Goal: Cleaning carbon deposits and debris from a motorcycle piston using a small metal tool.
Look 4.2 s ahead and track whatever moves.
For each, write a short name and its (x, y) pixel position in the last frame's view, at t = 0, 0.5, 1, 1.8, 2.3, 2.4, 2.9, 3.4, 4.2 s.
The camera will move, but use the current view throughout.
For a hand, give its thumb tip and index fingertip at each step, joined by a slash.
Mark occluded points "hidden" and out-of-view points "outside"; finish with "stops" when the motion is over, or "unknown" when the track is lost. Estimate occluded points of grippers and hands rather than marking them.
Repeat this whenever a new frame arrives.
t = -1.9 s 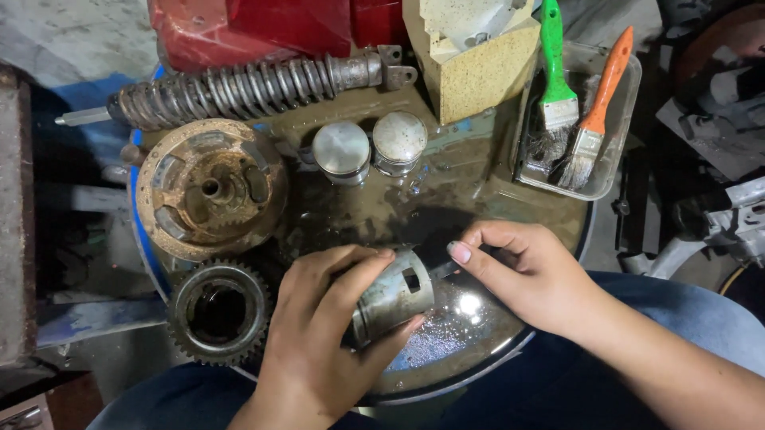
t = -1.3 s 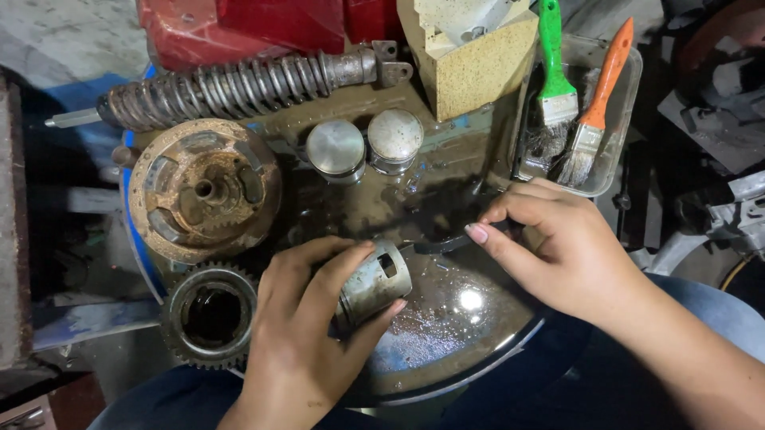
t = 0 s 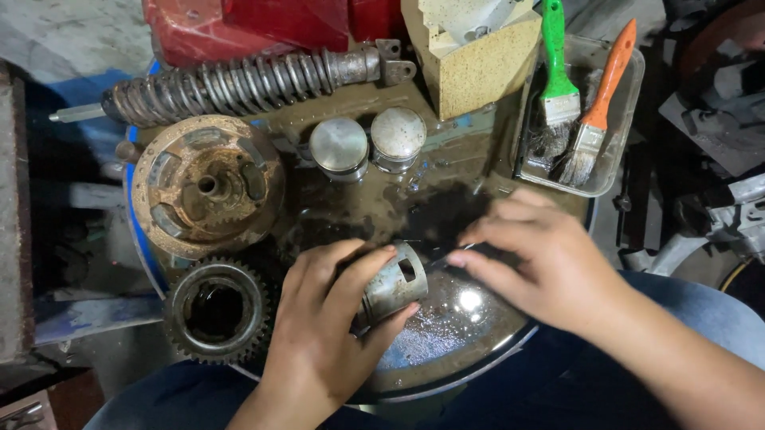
thin black cleaning tool: (464, 251) (460, 250) (463, 249) (464, 249) (457, 266) (451, 270) (450, 274) (450, 268) (449, 289)
left hand: (410, 305)/(387, 253) (411, 308)/(383, 247) (408, 309)/(377, 244) (406, 304)/(383, 244) (415, 314)/(398, 251) (416, 310)/(399, 252) (422, 317)/(397, 249) (426, 317)/(398, 246) (422, 322)/(384, 244)
right hand: (453, 269)/(459, 251) (468, 256)/(475, 233) (469, 263)/(480, 236) (472, 264)/(484, 236) (463, 279)/(487, 247) (448, 286)/(471, 256) (452, 291)/(468, 258) (456, 282)/(469, 254) (451, 305)/(460, 271)

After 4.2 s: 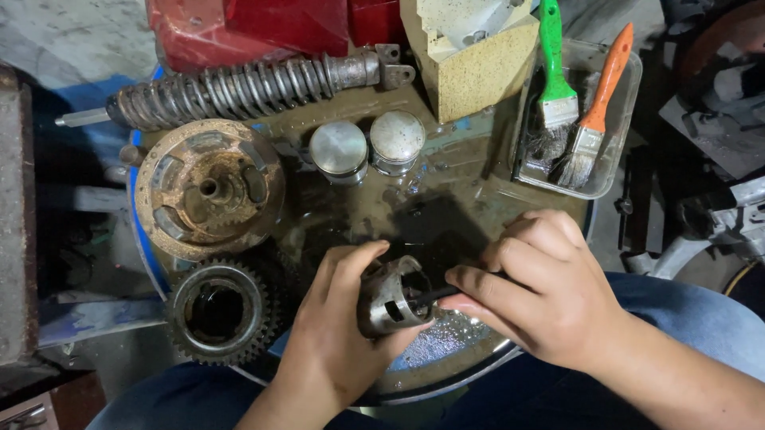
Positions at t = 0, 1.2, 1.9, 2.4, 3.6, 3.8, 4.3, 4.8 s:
thin black cleaning tool: (447, 290) (452, 275) (451, 279) (450, 280) (447, 274) (452, 269) (466, 271) (467, 273)
left hand: (420, 323)/(382, 246) (408, 317)/(385, 256) (412, 318)/(391, 259) stops
right hand: (449, 307)/(458, 273) (452, 287)/(477, 261) (453, 298)/(459, 259) (458, 294)/(444, 262) (455, 275)/(455, 259) (464, 271)/(479, 263) (483, 254)/(525, 268) (485, 251)/(525, 270)

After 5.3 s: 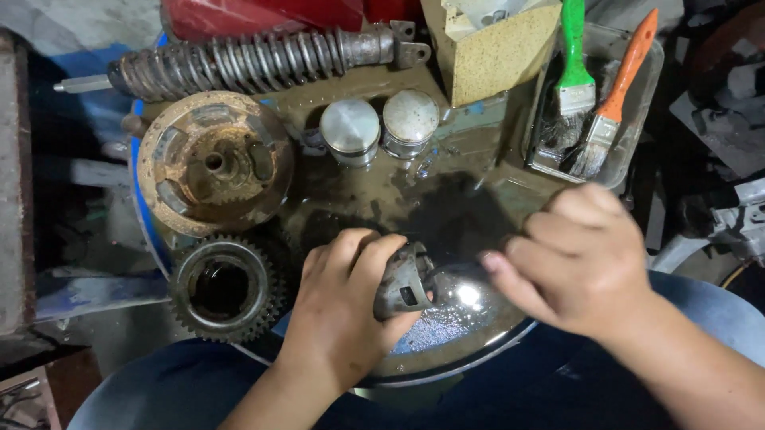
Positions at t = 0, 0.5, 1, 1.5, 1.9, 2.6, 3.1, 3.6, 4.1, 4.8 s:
thin black cleaning tool: (471, 265) (464, 270) (464, 282) (448, 285) (454, 287) (485, 272) (487, 270) (484, 267) (476, 275) (466, 273)
right hand: (492, 254)/(524, 263) (484, 262)/(503, 268) (480, 272)/(506, 270) (462, 281)/(488, 273) (469, 280)/(498, 277) (512, 257)/(540, 271) (510, 252)/(550, 268) (504, 245)/(540, 264) (497, 256)/(519, 268) (485, 259)/(507, 275)

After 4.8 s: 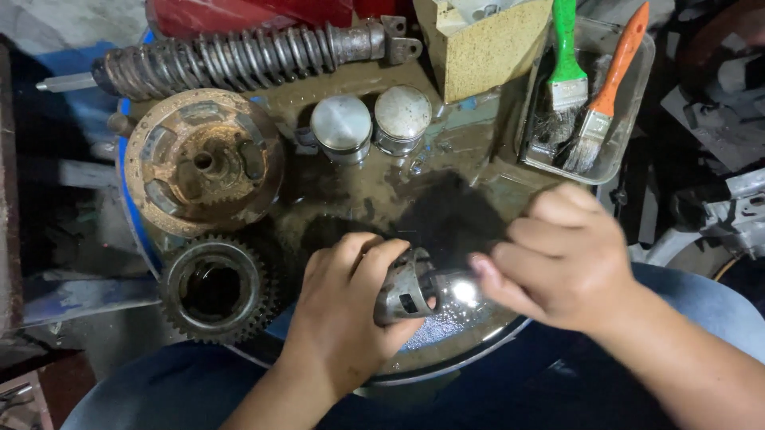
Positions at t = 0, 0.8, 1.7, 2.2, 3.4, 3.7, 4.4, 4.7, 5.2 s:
thin black cleaning tool: (460, 270) (449, 270) (442, 265) (450, 264) (448, 271) (447, 273) (454, 260) (446, 271) (459, 264)
left hand: (421, 319)/(403, 246) (419, 319)/(401, 245) (411, 303)/(392, 238) (415, 314)/(396, 239) (412, 303)/(392, 238) (413, 315)/(396, 242) stops
right hand: (479, 256)/(502, 271) (461, 257)/(496, 269) (451, 274)/(461, 256) (460, 270)/(471, 255) (465, 261)/(475, 263) (459, 258)/(461, 265) (460, 265)/(464, 237) (447, 279)/(467, 263) (459, 273)/(479, 242)

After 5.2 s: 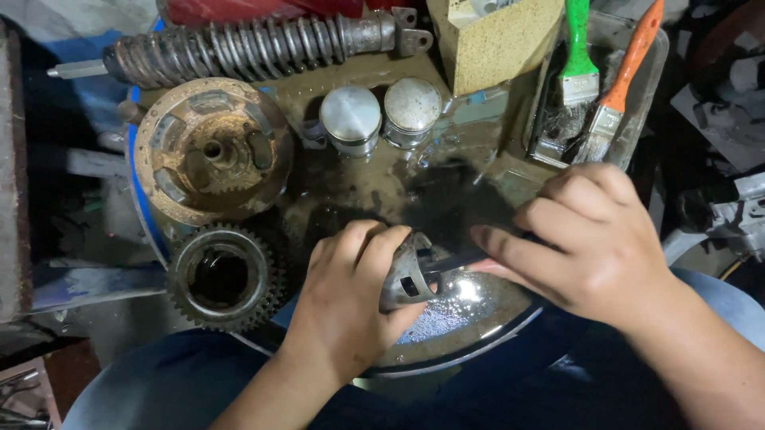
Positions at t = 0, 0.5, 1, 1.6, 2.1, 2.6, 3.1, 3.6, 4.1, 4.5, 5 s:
thin black cleaning tool: (466, 257) (464, 258) (463, 259) (448, 266) (448, 265) (453, 262) (451, 262) (454, 261) (456, 257) (449, 263) (451, 261)
right hand: (466, 266)/(487, 235) (464, 271)/(479, 238) (463, 274)/(485, 246) (452, 276)/(463, 253) (451, 276)/(467, 253) (453, 273)/(473, 252) (454, 272)/(469, 248) (457, 275)/(472, 246) (456, 273)/(476, 243) (450, 275)/(463, 245) (451, 275)/(463, 244)

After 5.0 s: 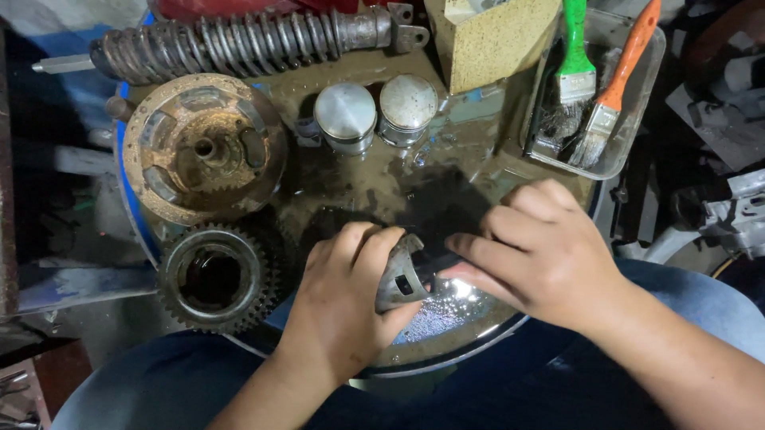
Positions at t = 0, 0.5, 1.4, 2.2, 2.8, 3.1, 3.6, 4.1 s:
thin black cleaning tool: (447, 260) (448, 261) (449, 262) (459, 252) (449, 261) (462, 255) stops
right hand: (447, 275)/(459, 244) (444, 276)/(459, 242) (447, 279)/(467, 246) (456, 269)/(472, 232) (446, 277)/(466, 247) (464, 268)/(480, 232) stops

